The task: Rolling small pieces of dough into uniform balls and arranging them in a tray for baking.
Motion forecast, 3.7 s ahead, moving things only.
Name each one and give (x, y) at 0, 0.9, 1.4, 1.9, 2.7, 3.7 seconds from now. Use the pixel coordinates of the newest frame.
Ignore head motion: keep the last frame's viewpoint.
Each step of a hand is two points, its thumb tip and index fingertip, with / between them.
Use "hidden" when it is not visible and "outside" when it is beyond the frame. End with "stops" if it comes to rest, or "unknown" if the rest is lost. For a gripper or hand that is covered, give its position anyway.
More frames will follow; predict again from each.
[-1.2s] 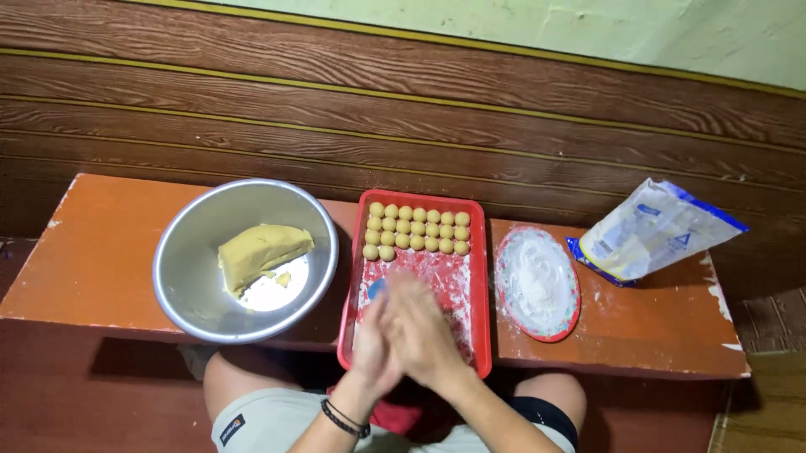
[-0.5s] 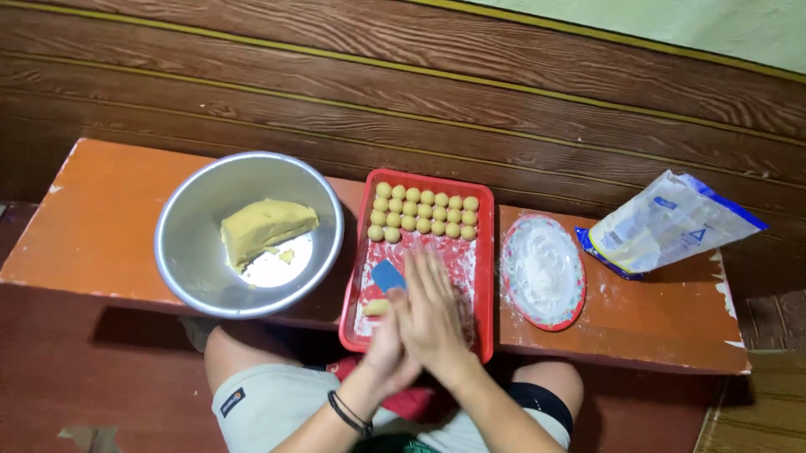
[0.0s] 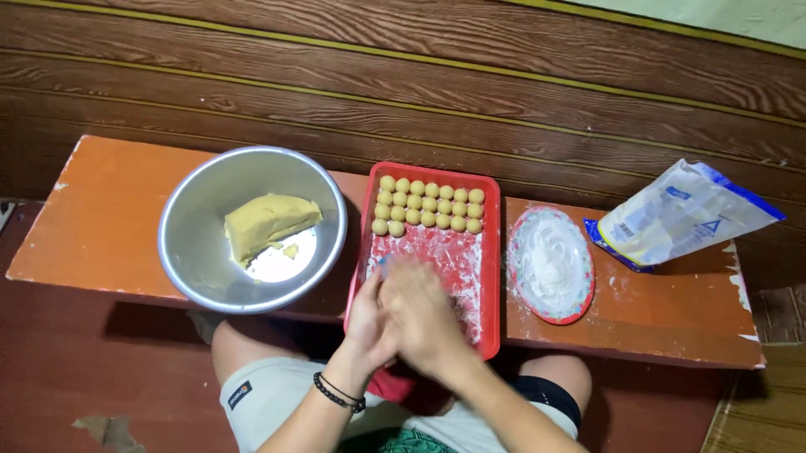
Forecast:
small yellow dough ball: hidden hidden hidden hidden (399, 341) (387, 290)
left hand: (381, 267)/(422, 264) (390, 300)/(460, 288) (389, 279)/(432, 266) (417, 301)/(429, 299) (404, 320)/(413, 315) (374, 264)/(400, 250)
right hand: (386, 311)/(385, 262) (379, 335)/(372, 275) (379, 339)/(383, 276) (388, 304)/(387, 258) (388, 234)/(405, 229) (389, 303)/(387, 277)

